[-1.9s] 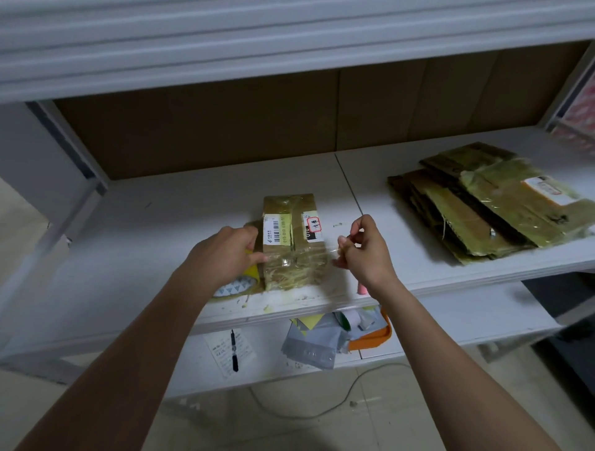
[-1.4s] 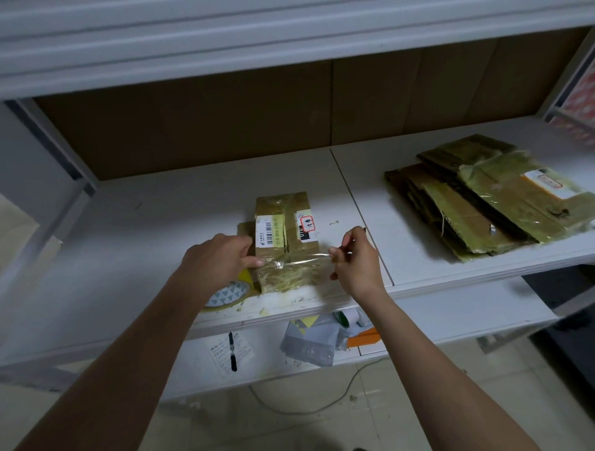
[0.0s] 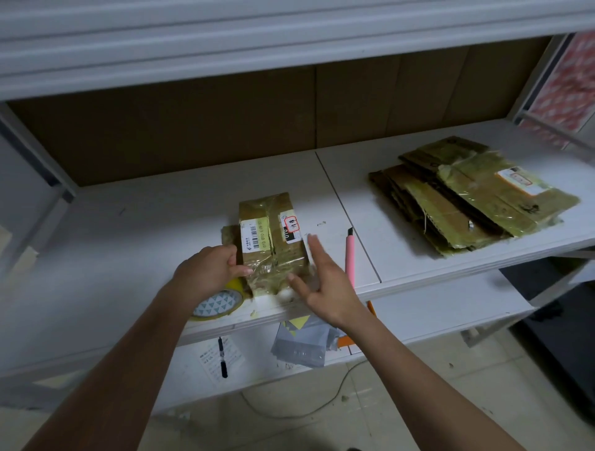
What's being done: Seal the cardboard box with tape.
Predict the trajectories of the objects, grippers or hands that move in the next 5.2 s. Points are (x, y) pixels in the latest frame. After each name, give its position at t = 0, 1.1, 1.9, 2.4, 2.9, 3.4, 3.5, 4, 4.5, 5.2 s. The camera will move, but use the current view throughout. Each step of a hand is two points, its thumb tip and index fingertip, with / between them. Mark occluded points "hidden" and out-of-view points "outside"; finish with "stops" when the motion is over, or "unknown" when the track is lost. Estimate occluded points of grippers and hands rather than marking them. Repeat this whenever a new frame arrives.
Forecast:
yellow tape roll: (219, 299) (194, 318) (200, 318) (200, 321) (203, 315) (200, 317) (199, 318) (194, 319) (190, 319) (194, 322)
pink utility knife: (350, 259) (350, 259) (350, 259) (350, 259) (349, 266) (297, 253) (261, 262) (281, 280) (284, 271) (337, 270)
left hand: (251, 267)/(230, 269) (231, 283)/(216, 282) (220, 272)/(218, 279) (230, 277)/(220, 287) (227, 273)/(220, 281) (225, 275)/(220, 284) (225, 276)/(219, 286) (218, 276)/(212, 284) (208, 274)/(206, 281) (218, 280)/(213, 286)
right hand: (285, 276)/(305, 235) (256, 279)/(255, 259) (241, 272)/(261, 261) (263, 267)/(263, 257) (353, 264)/(345, 251) (278, 238)/(279, 241) (247, 251)/(240, 245) (246, 278)/(255, 280) (246, 278)/(255, 278) (346, 258)/(340, 241)

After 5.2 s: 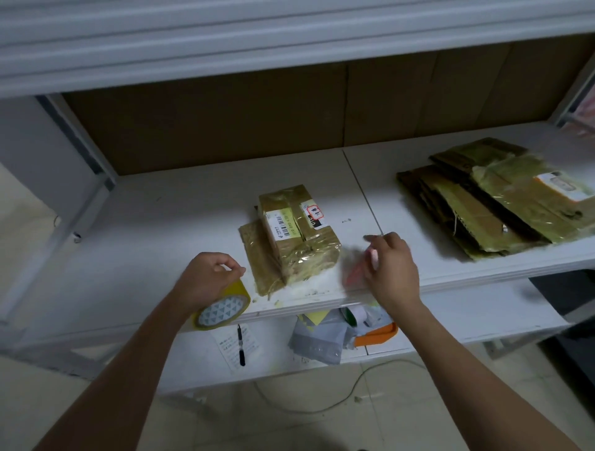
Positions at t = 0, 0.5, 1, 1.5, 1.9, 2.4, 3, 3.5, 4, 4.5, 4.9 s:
yellow tape roll: (221, 306) (203, 318) (152, 297) (167, 288) (142, 280) (172, 277) stops
pink utility knife: (361, 267) (361, 247) stops
left hand: (245, 268)/(241, 274) (221, 273)/(229, 275) (160, 278)/(158, 267) (190, 263)/(180, 255) (212, 244)/(204, 236) (269, 263)/(277, 273) (268, 280)/(291, 247) (300, 264)/(288, 253) (292, 266)/(288, 252) (267, 284)/(288, 253) (288, 273)/(287, 254)
right hand: (371, 255)/(366, 238) (235, 291)/(241, 302) (204, 271)/(216, 282) (209, 277)/(229, 251) (278, 232)/(275, 221) (325, 244)/(321, 236) (328, 244)/(319, 233) (307, 265)/(314, 234) (321, 259)/(314, 240) (343, 268)/(317, 244) (327, 261)/(316, 242)

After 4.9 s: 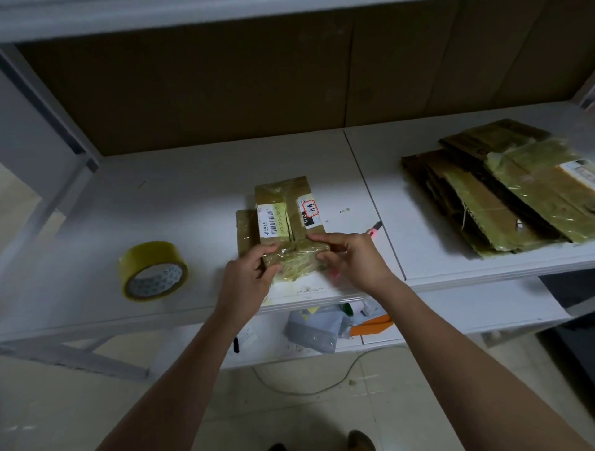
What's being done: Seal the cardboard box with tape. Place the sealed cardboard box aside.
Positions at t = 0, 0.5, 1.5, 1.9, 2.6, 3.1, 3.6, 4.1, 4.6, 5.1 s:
small cardboard box with barcode label: (290, 227) (290, 225) (290, 226) (290, 225) (294, 169) (293, 212) (299, 221) (306, 200) (543, 119) outside
cardboard box with orange-edged label: (539, 179) (539, 179) (539, 179) (539, 179) (539, 179) (539, 179) (539, 179) (539, 179) (539, 179) (556, 189)
left hand: (279, 269)/(278, 248) (279, 277)/(280, 249) (285, 257)/(281, 249) (280, 254)/(264, 219) (256, 200)/(254, 178) (272, 229)/(248, 196) (275, 266)/(276, 231) (284, 257)/(279, 224) (502, 220)/(490, 188) (587, 193)/(544, 191)
right hand: (321, 256)/(309, 236) (315, 256)/(311, 234) (305, 249)/(308, 235) (306, 247)/(311, 220) (338, 144)/(338, 155) (317, 223)/(322, 184) (330, 256)/(321, 230) (359, 223)/(344, 214) outside outside

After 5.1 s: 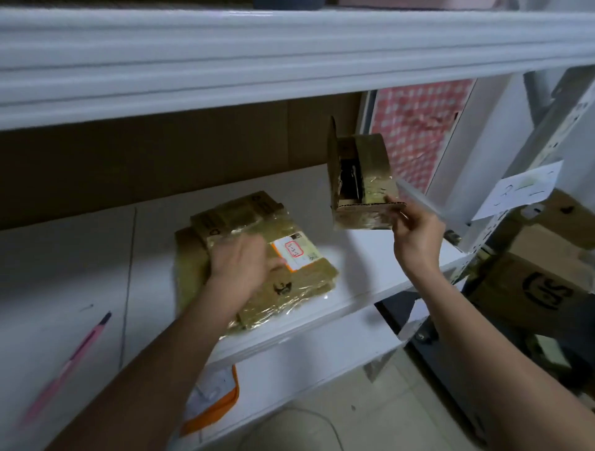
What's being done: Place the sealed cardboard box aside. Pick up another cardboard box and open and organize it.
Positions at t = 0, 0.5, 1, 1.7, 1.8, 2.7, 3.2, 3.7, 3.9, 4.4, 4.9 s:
small cardboard box with barcode label: (363, 181) (343, 194) (340, 187) (335, 177) stops
cardboard box with orange-edged label: (265, 259) (269, 250) (268, 247) (269, 244) (265, 241) (48, 300) outside outside outside outside outside
stack of flattened cardboard boxes: (209, 274) (219, 282) (218, 277) (212, 278) stops
left hand: (287, 259)/(254, 262) (311, 240)/(273, 217) (308, 237)/(272, 213) (275, 222)/(256, 206) (256, 236)/(234, 215) outside outside outside outside outside outside
right hand: (402, 218)/(389, 202) (379, 204)/(370, 200) (372, 192)/(366, 189) (301, 243)/(297, 237) (301, 246)/(296, 239) (110, 284)/(60, 244) outside outside outside outside outside

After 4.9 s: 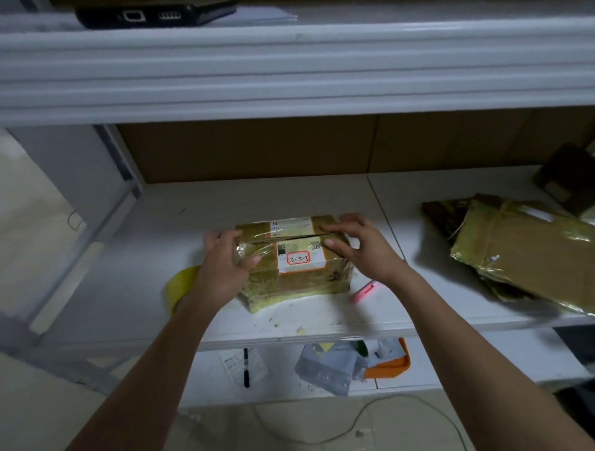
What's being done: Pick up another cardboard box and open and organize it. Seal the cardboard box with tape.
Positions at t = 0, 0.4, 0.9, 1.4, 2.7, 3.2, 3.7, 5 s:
yellow tape roll: (184, 290) (184, 290) (184, 290) (184, 290) (184, 290) (199, 294) (179, 303) (107, 338)
cardboard box with orange-edged label: (294, 260) (294, 251) (292, 264) (297, 282) (302, 285) (310, 281) stops
left hand: (255, 252)/(240, 226) (253, 249)/(245, 220) (251, 248)/(249, 238) (256, 270)/(251, 253) (250, 264)/(255, 255) (210, 285)/(201, 264) (168, 317)/(167, 287) (75, 364)/(68, 332)
right hand: (327, 242)/(324, 226) (334, 230)/(328, 221) (328, 228)/(323, 228) (337, 254)/(328, 247) (335, 246)/(345, 248) (280, 254)/(264, 244) (223, 285)/(216, 283) (155, 317)/(138, 328)

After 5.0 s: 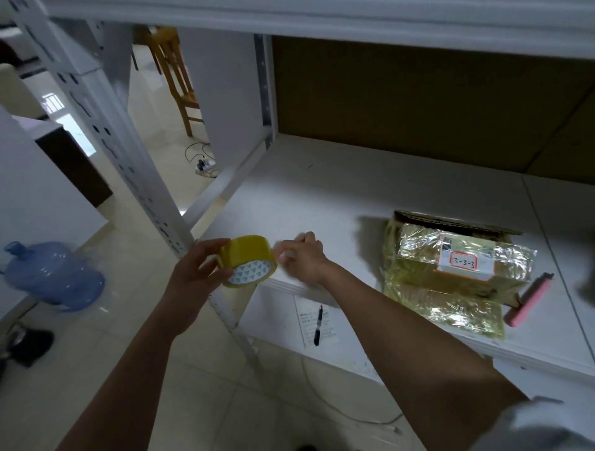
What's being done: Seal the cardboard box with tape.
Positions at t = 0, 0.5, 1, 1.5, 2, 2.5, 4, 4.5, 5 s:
yellow tape roll: (247, 261) (285, 231) (467, 193) (468, 226) (478, 233) (488, 237) (414, 223) (406, 225) (357, 255)
cardboard box with orange-edged label: (456, 270) (456, 270) (456, 270) (456, 270) (456, 270) (456, 270) (455, 273) (447, 270) (443, 268)
left hand: (230, 274)/(230, 247) (266, 238)/(267, 210) (445, 183)/(459, 149) (447, 243)/(460, 187) (451, 236)/(473, 184) (459, 235)/(499, 191) (401, 211)/(442, 187) (391, 212)/(434, 200) (353, 240)/(387, 223)
right hand: (285, 257)/(273, 262) (340, 225)/(333, 224) (503, 202)/(510, 202) (500, 235)/(506, 235) (533, 254)/(552, 251) (508, 262)/(524, 266) (463, 275)/(481, 233) (455, 270)/(465, 229) (450, 274)/(459, 230)

